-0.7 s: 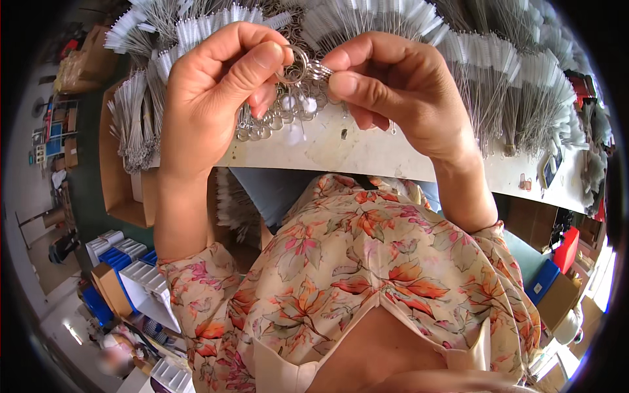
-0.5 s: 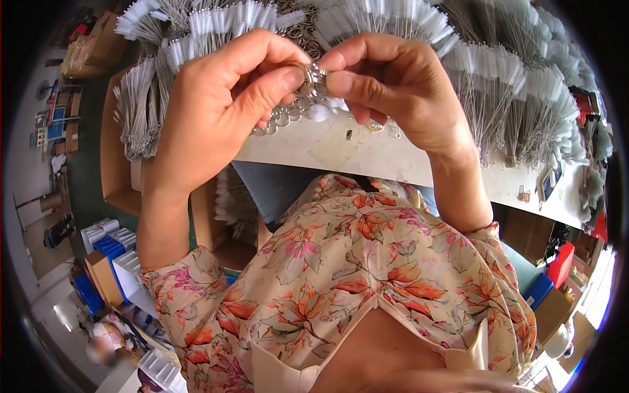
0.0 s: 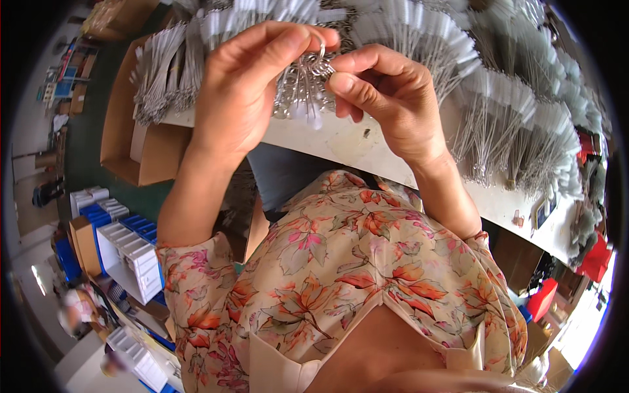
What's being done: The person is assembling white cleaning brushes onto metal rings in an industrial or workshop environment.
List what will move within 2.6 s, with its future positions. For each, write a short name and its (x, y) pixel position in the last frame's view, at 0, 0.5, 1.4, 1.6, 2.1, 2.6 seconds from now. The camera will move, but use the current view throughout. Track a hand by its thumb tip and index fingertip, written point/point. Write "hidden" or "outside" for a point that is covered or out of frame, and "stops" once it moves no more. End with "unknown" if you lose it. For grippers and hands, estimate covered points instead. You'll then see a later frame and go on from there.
set of white cleaning brushes on a metal ring: (311, 84) (191, 145) hidden hidden hidden hidden
left hand: (293, 39)/(321, 44) (167, 90)/(184, 82) (263, 149)/(258, 145) (185, 147)/(184, 143) outside outside
right hand: (335, 85)/(326, 77) (280, 107)/(280, 97) (322, 134)/(322, 131) (328, 131)/(327, 129) (456, 76)/(452, 70) (452, 2)/(454, 9)

